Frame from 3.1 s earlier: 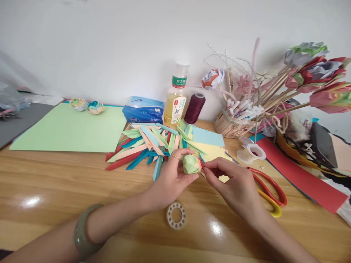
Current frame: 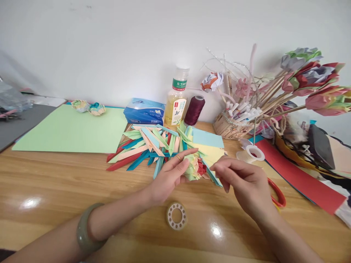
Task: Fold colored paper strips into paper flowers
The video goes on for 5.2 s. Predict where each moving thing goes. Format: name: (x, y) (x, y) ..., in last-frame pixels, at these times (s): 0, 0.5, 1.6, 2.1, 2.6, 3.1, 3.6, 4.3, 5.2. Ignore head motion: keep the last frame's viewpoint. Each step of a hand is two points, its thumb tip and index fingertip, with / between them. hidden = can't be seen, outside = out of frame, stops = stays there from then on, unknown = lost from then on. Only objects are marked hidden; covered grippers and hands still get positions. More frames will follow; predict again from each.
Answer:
green and yellow paper flower with red center: (196, 167) (192, 176) (192, 182) (193, 181) (193, 166) (196, 168) (196, 169) (195, 167) (194, 175)
left hand: (190, 158)/(197, 150) (186, 152)/(195, 161) (188, 154)/(197, 174) (189, 155)/(199, 175) (188, 158)/(194, 154) (193, 162)/(197, 156) (194, 165)/(197, 155) (196, 166)/(195, 153) (187, 163)/(199, 160)
right hand: (213, 164)/(211, 174) (199, 183)/(198, 167) (203, 192)/(198, 172) (199, 183)/(200, 167) (206, 173)/(205, 171) (211, 173)/(207, 172) (211, 170)/(208, 168) (206, 172)/(204, 177) (197, 191)/(198, 177)

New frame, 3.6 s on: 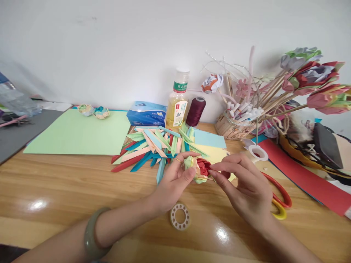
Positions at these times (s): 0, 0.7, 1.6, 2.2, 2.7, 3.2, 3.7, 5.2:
green and yellow paper flower with red center: (198, 169) (197, 168) (196, 175) (193, 174) (194, 168) (200, 171) (199, 161) (197, 166)
left hand: (196, 165)/(199, 156) (197, 167)/(196, 154) (189, 164)/(201, 161) (193, 164)/(198, 161) (180, 147)/(199, 152) (197, 164)/(201, 155) (201, 171)/(197, 153) (206, 176)/(197, 158)
right hand: (213, 170)/(210, 169) (208, 173)/(206, 177) (199, 191)/(200, 177) (196, 189)/(196, 180) (193, 187)/(200, 153) (196, 179)/(201, 164) (216, 170)/(215, 166) (210, 165)/(209, 168)

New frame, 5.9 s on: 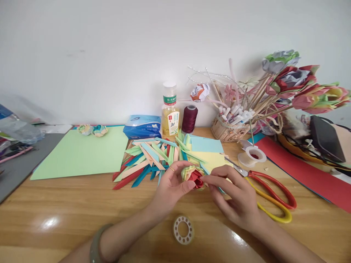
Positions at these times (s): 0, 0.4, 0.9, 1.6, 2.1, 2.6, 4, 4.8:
green and yellow paper flower with red center: (193, 178) (194, 176) (194, 179) (190, 183) (189, 182) (190, 185) (188, 194) (189, 194)
left hand: (196, 180)/(192, 165) (195, 178)/(191, 165) (191, 177)/(194, 164) (193, 179)/(195, 169) (192, 176)/(193, 168) (191, 174)/(194, 170) (182, 168)/(192, 181) (183, 170)/(190, 186)
right hand: (212, 183)/(202, 180) (210, 182)/(202, 177) (216, 181)/(207, 176) (203, 187)/(196, 186) (200, 179)/(199, 189) (204, 192)/(196, 187) (199, 193)/(192, 192) (194, 189)/(194, 192)

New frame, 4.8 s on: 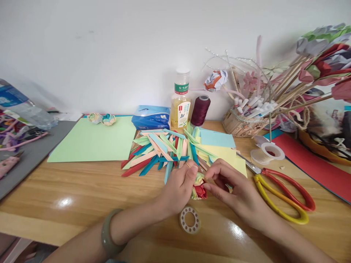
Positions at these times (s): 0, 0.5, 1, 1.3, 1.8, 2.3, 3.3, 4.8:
green and yellow paper flower with red center: (199, 187) (198, 182) (198, 179) (200, 183) (200, 186) (200, 185) (204, 188) (207, 173)
left hand: (194, 163)/(200, 179) (188, 158)/(204, 171) (191, 160)/(202, 180) (193, 157)/(198, 179) (192, 161)/(197, 188) (194, 164)/(190, 187) (196, 162)/(195, 191) unknown
right hand: (205, 182)/(205, 185) (212, 185)/(205, 182) (211, 182)/(206, 187) (206, 181)/(208, 185) (211, 183)/(205, 183) (211, 182)/(204, 187) (212, 189)/(206, 192) (205, 183)/(201, 162)

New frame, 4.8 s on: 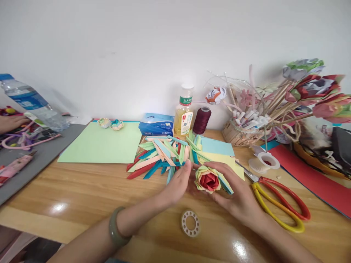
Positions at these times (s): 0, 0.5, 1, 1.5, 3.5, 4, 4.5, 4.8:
green and yellow paper flower with red center: (207, 180) (205, 177) (212, 177) (185, 156) (128, 126) stops
right hand: (206, 186)/(202, 166) (205, 182)/(203, 165) (209, 188)/(210, 162) (218, 175)/(210, 162) unknown

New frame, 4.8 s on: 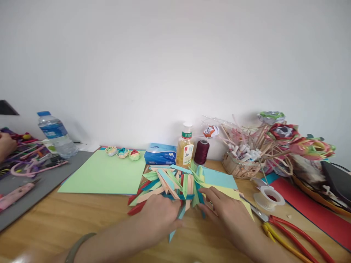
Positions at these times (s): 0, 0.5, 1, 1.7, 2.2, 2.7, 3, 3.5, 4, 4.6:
dark teal folded paper strip: (189, 197) (194, 189) (201, 174) (174, 158) (175, 161) (177, 162) (176, 161) (179, 161) (180, 164) (178, 159)
light blue folded paper strip: (181, 169) (181, 169) (181, 169) (181, 169) (185, 162) (186, 163) (187, 156) (178, 161) (173, 160) (169, 159)
left hand: (181, 224)/(175, 216) (178, 200)/(183, 191) (198, 175)/(198, 179) (179, 158)/(177, 157) (181, 163)/(180, 160) (183, 166)/(182, 164) (182, 163)/(182, 160) (183, 164)/(184, 163) (185, 165)/(187, 161) (184, 162)/(185, 160)
right hand: (204, 203)/(199, 194) (203, 190)/(200, 195) (207, 187)/(218, 201) (209, 171)/(206, 173) (195, 162)/(196, 159) (191, 164)/(191, 159) (197, 160)/(195, 161) (185, 171)/(180, 168) (184, 173)/(177, 170) (183, 170)/(178, 164)

